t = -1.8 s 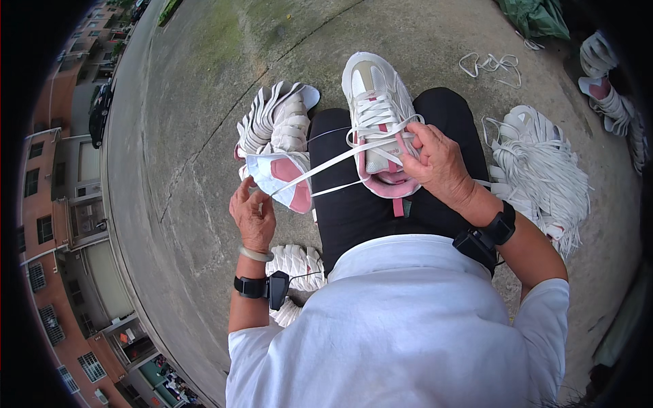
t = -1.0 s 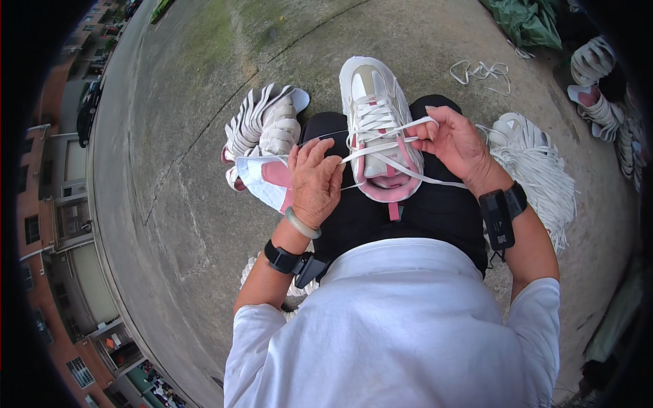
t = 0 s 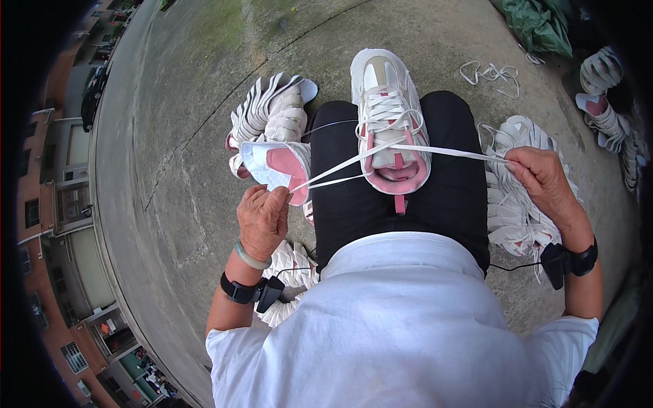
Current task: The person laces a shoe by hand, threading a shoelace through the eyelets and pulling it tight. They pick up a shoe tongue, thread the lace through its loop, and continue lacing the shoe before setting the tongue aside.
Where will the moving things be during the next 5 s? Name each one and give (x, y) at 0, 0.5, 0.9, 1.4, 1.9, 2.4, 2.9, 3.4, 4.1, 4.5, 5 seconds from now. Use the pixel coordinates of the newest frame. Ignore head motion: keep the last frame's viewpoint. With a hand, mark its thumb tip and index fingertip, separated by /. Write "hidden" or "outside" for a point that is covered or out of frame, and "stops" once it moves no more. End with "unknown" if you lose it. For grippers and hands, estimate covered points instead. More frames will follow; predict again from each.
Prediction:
white shoelace: (388, 135) (391, 126) (397, 121) (403, 118) (397, 120) (383, 123) (379, 120) (380, 120) (388, 130) (390, 130) (390, 121)
left hand: (286, 196)/(287, 191) (278, 167)/(269, 176) (368, 160)/(374, 179) (384, 149)/(389, 163) (324, 125)/(317, 125) (290, 128)/(295, 131) (365, 135)/(367, 136) (367, 133)/(367, 132) (357, 129)/(363, 134) (372, 148)/(372, 141) (402, 147)/(411, 138)
right hand: (512, 164)/(514, 164) (518, 138)/(518, 152) (434, 138)/(428, 144) (422, 135)/(419, 130) (420, 136)/(420, 133) (416, 159)/(424, 165) (390, 156)/(395, 157) (393, 152)/(391, 149) (468, 186)/(469, 188) (438, 158)/(446, 152) (415, 146)/(417, 135)

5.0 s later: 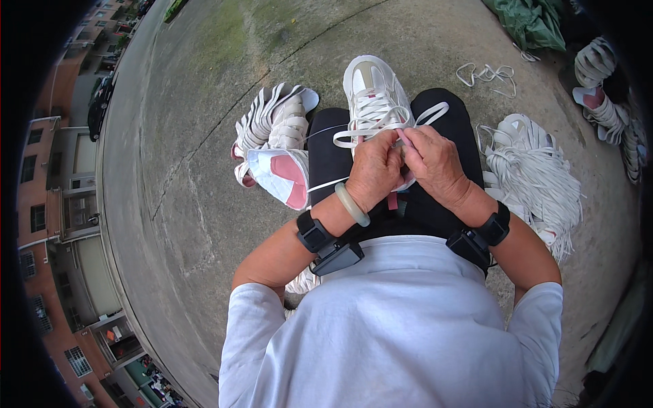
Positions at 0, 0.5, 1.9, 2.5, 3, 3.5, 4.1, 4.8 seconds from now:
white and pink shoe upper: (377, 118) (382, 123) (389, 124) (384, 119) (372, 115) (368, 114) (392, 113) hidden
white shoelace: (380, 120) (385, 128) (345, 113) (345, 113) (345, 113) (345, 113) hidden hidden
white and pink shoe upper: (279, 176) (279, 176) (287, 173) (286, 88) (269, 119) (270, 114) (315, 142) (361, 109)
left hand: (396, 147)/(404, 138) (360, 184)/(360, 192) (309, 193)/(318, 200) (271, 122)/(282, 134) (288, 155)/(303, 147) (268, 179)/(279, 153) (326, 216)/(333, 174) (382, 154)/(380, 140)
right hand: (408, 145)/(409, 134) (408, 153)/(415, 122) (423, 155)/(425, 129) (418, 114)/(412, 107) (407, 119)/(410, 117) (399, 117)/(401, 114) (391, 122)/(393, 122) (394, 159)/(399, 122)

